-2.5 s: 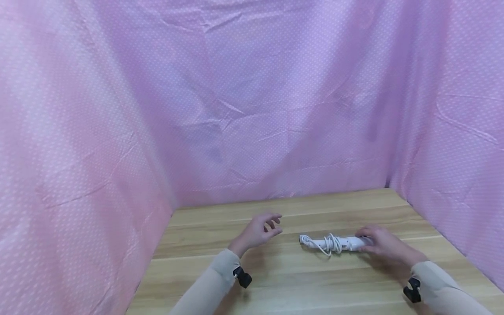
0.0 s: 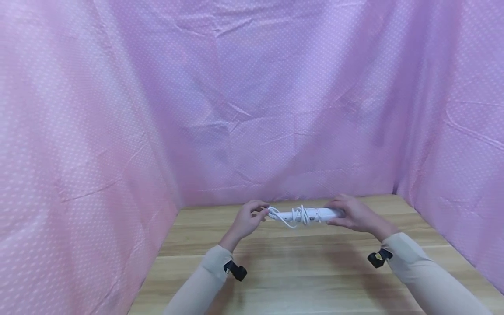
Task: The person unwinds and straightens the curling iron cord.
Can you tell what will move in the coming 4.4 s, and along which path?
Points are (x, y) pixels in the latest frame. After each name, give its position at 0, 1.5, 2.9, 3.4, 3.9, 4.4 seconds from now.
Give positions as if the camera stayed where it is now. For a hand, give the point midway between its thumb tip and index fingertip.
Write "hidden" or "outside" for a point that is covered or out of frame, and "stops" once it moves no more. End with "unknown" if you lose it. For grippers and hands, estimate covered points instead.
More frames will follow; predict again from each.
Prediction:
white curling iron with cord: (310, 214) (292, 207) (293, 212) stops
left hand: (268, 210) (245, 207) (248, 210) (248, 215) stops
right hand: (326, 218) (306, 209) (307, 214) stops

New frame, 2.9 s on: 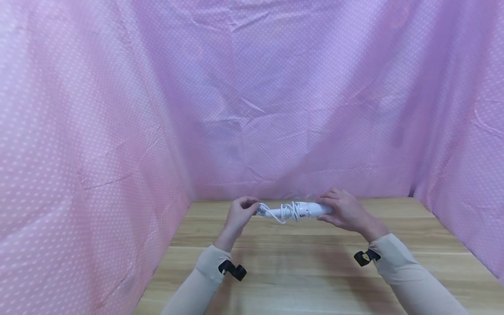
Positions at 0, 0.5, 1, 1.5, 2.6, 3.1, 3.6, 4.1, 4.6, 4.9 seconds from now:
left hand: (258, 206) (257, 210) (258, 211) (257, 211) (258, 210) (259, 212) (259, 214) (262, 216) (254, 215) (251, 215)

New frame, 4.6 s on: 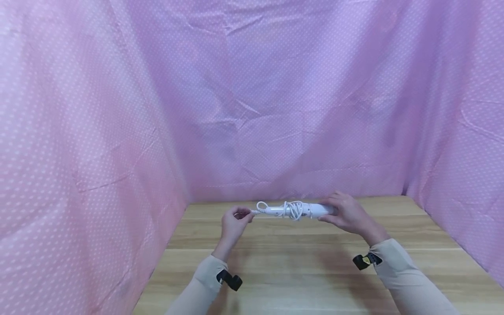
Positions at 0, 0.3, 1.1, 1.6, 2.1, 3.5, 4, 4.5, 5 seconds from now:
white curling iron with cord: (305, 210) (304, 210) (300, 219) (298, 246) (307, 235) (327, 218) (333, 217) (340, 201) (342, 194)
left hand: (250, 214) (247, 215) (249, 217) (249, 210) (242, 204) (216, 198) (204, 187) (213, 206) (226, 232)
right hand: (319, 214) (318, 214) (315, 220) (312, 245) (321, 236) (342, 219) (348, 220) (358, 207) (361, 200)

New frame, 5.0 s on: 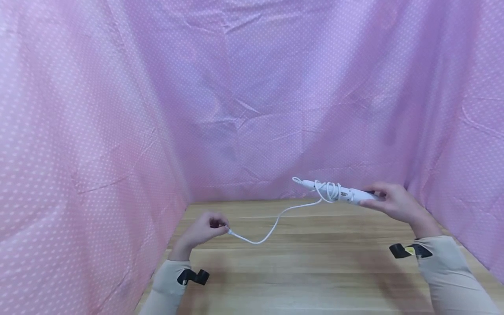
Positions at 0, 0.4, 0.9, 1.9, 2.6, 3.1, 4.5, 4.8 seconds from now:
white curling iron with cord: (343, 193) (343, 202) (342, 218) (346, 200) (341, 200) (335, 200) (331, 198) (331, 198)
left hand: (226, 232) (218, 223) (197, 192) (225, 233) (242, 235) (301, 236) (317, 233) (317, 233)
right hand: (362, 200) (362, 206) (359, 220) (365, 205) (358, 207) (352, 206) (346, 204) (346, 205)

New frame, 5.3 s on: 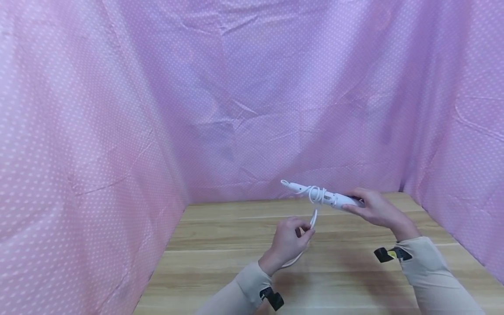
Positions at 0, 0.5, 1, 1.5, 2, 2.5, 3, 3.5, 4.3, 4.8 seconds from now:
white curling iron with cord: (328, 198) (329, 198) (329, 197) (328, 196) (328, 204) (327, 209) (327, 215) (332, 206) (337, 190) (328, 199)
left hand: (314, 233) (313, 234) (306, 236) (287, 231) (267, 219) (251, 202) (239, 181) (229, 180) (233, 221) (247, 247)
right hand: (343, 204) (344, 205) (345, 204) (345, 203) (344, 209) (343, 214) (342, 218) (347, 210) (354, 198) (345, 205)

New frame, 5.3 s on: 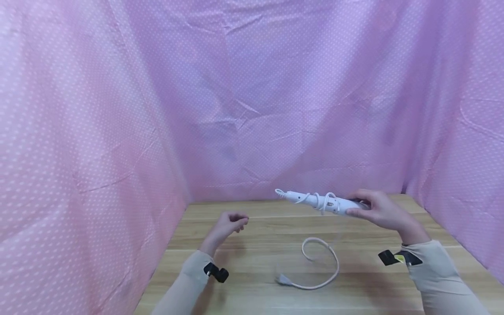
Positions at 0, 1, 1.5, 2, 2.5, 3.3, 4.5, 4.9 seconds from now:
white curling iron with cord: (329, 204) (324, 207) (325, 209) (325, 210) (326, 211) (327, 228) (337, 201) (336, 205)
left hand: (246, 221) (295, 211) (319, 226) (320, 231) (309, 223) (295, 212) (257, 232) (254, 229)
right hand: (346, 208) (341, 210) (340, 210) (341, 212) (342, 214) (344, 229) (353, 207) (353, 211)

